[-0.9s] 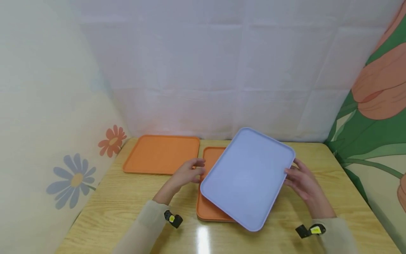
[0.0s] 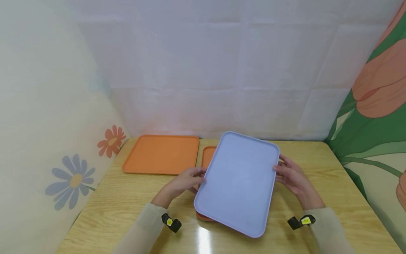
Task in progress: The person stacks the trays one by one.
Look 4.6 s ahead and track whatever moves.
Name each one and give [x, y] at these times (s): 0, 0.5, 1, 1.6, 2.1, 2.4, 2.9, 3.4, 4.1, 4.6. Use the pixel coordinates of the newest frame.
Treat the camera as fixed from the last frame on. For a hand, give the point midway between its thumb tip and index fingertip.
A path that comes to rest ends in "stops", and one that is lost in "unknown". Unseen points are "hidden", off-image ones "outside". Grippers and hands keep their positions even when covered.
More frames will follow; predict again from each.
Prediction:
light blue plastic tray: [240, 181] [236, 177] [234, 173] [233, 174] [232, 175] [232, 176] [231, 177] [230, 178] stops
left hand: [195, 175] [193, 175] [192, 174] [191, 173] [192, 174] [191, 175] [191, 176] [189, 179] stops
right hand: [260, 159] [254, 156] [251, 156] [249, 158] [246, 159] [245, 160] [244, 161] [242, 163] stops

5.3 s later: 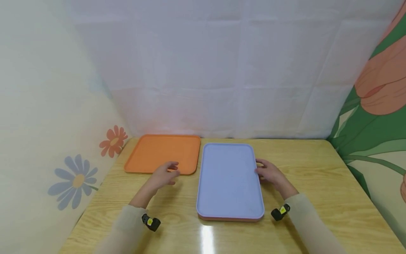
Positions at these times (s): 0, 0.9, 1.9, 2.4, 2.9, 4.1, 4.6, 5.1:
orange plastic tray: [165, 154] [165, 154] [164, 154] [164, 155] [162, 156] [155, 154] [151, 152] [160, 152]
left hand: [167, 167] [117, 162] [116, 161] [114, 165] [114, 170] [109, 160] [103, 161] [112, 165]

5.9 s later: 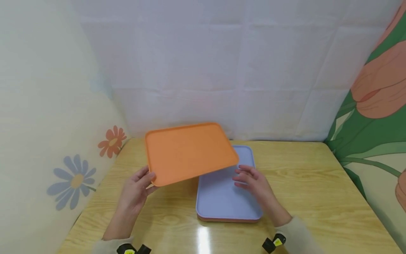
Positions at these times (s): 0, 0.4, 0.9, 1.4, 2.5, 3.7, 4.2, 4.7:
orange plastic tray: [190, 152] [202, 151] [214, 148] [223, 146] [229, 154] [227, 169] [227, 171] [229, 172]
left hand: [143, 168] [156, 167] [170, 167] [181, 167] [184, 169] [185, 162] [186, 165] [187, 167]
right hand: [226, 169] [219, 173] [216, 171] [223, 166] [241, 163] [242, 164] stops

